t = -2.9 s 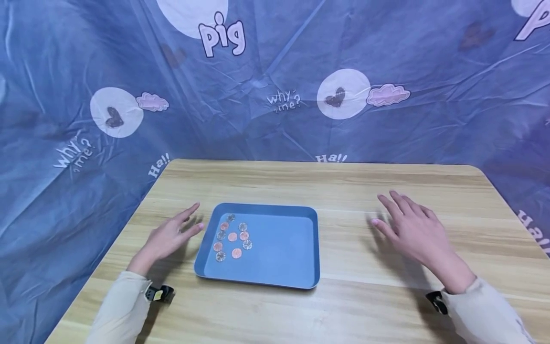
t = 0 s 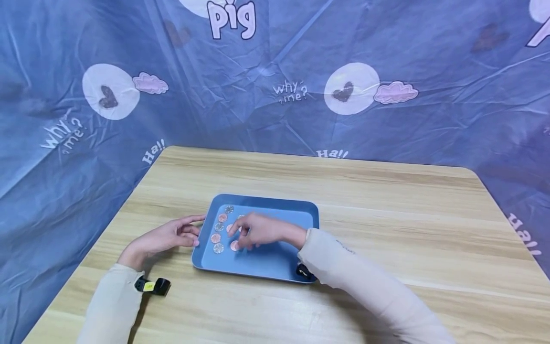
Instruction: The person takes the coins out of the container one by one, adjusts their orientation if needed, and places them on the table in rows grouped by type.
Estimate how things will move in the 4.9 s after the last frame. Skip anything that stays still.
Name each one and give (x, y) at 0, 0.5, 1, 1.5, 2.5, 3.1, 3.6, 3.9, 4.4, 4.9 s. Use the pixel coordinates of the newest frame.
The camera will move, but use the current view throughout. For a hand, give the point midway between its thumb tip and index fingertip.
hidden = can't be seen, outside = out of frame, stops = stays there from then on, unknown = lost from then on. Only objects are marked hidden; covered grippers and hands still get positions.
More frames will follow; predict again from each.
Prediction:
copper coin: (235, 246) (235, 246) (235, 245) (235, 246) (235, 248) (234, 249) (234, 249) (233, 247) (237, 230) (255, 208)
right hand: (235, 245) (238, 250) (239, 249) (239, 250) (238, 250) (238, 252) (236, 253) (237, 250) (241, 232) (259, 209)

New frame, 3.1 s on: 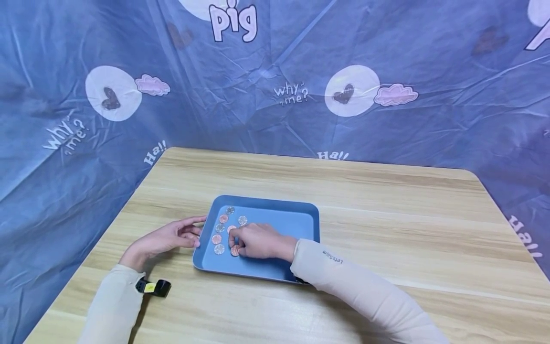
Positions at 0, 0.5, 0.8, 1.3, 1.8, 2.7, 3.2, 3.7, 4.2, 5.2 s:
copper coin: (235, 250) (235, 250) (233, 248) (237, 231) (256, 210) (319, 186) (330, 194) (332, 203) (334, 209) (338, 211)
right hand: (239, 253) (236, 254) (237, 251) (242, 233) (260, 210) (325, 187) (336, 196) (340, 204) (342, 211) (347, 214)

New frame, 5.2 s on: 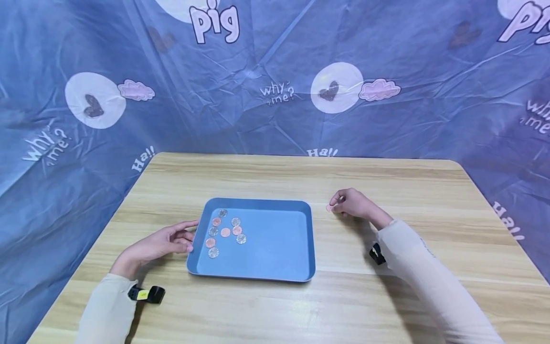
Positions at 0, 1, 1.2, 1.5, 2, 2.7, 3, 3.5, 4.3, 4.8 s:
right hand: (338, 210) (319, 184) (303, 187) (273, 199) (255, 211) (247, 235) (247, 240) stops

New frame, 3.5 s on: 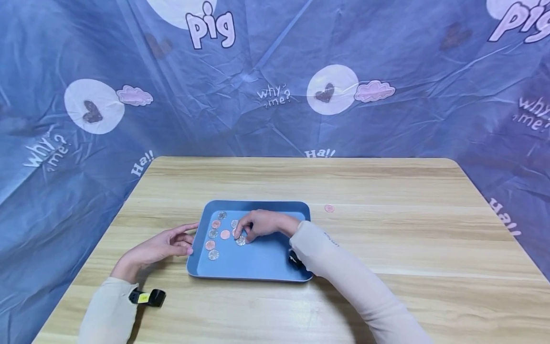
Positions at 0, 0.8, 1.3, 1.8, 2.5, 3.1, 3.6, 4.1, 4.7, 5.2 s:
silver coin: (241, 240) (241, 241) (242, 242) (244, 241) (243, 241) (238, 229) (240, 225) (268, 215) (313, 210) (328, 217)
right hand: (245, 244) (245, 245) (247, 245) (249, 244) (249, 244) (244, 230) (244, 225) (272, 215) (320, 211) (335, 218)

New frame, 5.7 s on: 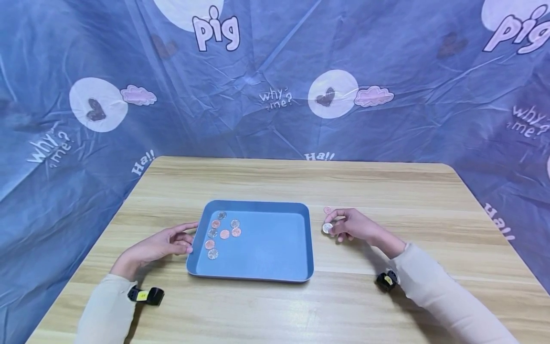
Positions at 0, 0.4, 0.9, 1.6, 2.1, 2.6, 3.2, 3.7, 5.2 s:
right hand: (334, 231) (337, 232) (335, 234) (341, 230) (348, 206) (325, 194) (270, 193) (250, 205) (241, 234)

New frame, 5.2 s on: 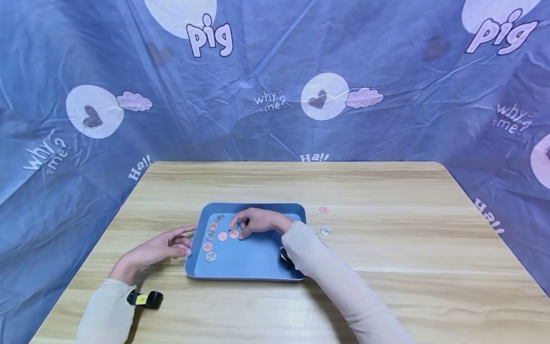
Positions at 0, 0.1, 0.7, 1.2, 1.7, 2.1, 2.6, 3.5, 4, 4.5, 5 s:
copper coin: (234, 234) (234, 234) (235, 234) (235, 235) (237, 234) (238, 233) (242, 230) (236, 221) (260, 219) (294, 207) (320, 199)
right hand: (238, 235) (238, 236) (237, 238) (239, 239) (239, 238) (241, 236) (244, 233) (239, 221) (262, 220) (298, 209) (328, 200)

